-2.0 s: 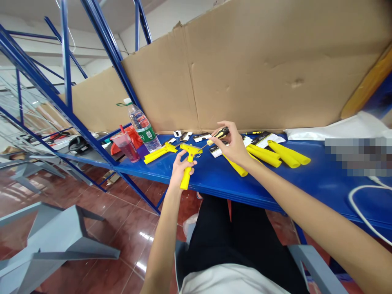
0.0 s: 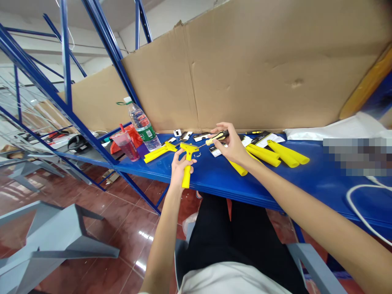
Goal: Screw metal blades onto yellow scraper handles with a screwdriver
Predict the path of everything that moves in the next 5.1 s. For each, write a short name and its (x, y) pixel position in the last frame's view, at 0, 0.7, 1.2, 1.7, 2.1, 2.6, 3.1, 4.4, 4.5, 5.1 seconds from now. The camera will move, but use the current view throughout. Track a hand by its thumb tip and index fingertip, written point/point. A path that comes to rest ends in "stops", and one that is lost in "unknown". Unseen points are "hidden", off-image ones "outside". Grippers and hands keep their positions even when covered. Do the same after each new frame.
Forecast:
right hand: (212, 139)/(216, 126) (212, 140)/(217, 132) (213, 139)/(217, 130) (211, 140)/(216, 132) (210, 141)/(217, 132) (209, 145)/(215, 133) (210, 143)/(215, 133) (210, 140)/(218, 132) (213, 135)/(221, 129) (213, 140)/(217, 137)

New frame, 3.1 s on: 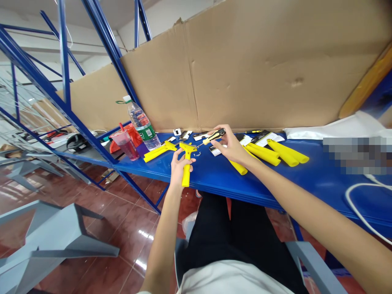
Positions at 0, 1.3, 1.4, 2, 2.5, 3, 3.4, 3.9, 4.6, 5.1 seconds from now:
yellow and black screwdriver: (213, 137) (216, 137) (217, 134) (216, 140) (215, 140) (217, 133) (218, 129) (213, 133) (211, 136) (211, 136)
right hand: (210, 142)/(214, 132) (210, 139)/(218, 131) (213, 134)/(221, 128) (213, 139)/(217, 136) (212, 139)/(216, 136) (217, 131)/(220, 129) (218, 127)/(221, 124) (214, 131)/(216, 128) (211, 134)/(214, 131) (210, 135)/(213, 131)

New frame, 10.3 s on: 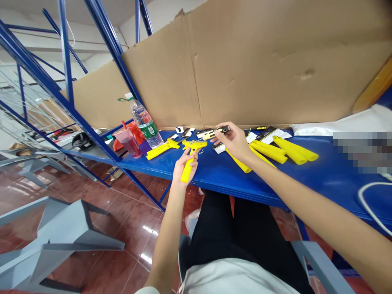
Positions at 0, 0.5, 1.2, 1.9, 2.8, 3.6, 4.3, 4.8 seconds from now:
yellow and black screwdriver: (214, 133) (214, 134) (216, 133) (223, 129) stops
left hand: (194, 157)/(189, 145) (194, 158)/(189, 145) (197, 158)/(189, 144) (203, 159)/(193, 146) stops
right hand: (214, 132)/(217, 129) (212, 134)/(216, 130) (215, 132)/(218, 128) (217, 129)/(226, 121) (216, 129)/(226, 125) stops

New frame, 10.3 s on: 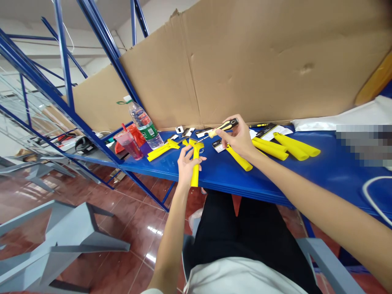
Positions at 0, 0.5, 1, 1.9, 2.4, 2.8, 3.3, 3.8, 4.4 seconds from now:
right hand: (215, 131)/(227, 124) (214, 131)/(228, 125) (218, 124)/(231, 130) (223, 122)/(226, 131) (222, 122)/(229, 134) (220, 124)/(232, 137) (219, 125)/(232, 139) stops

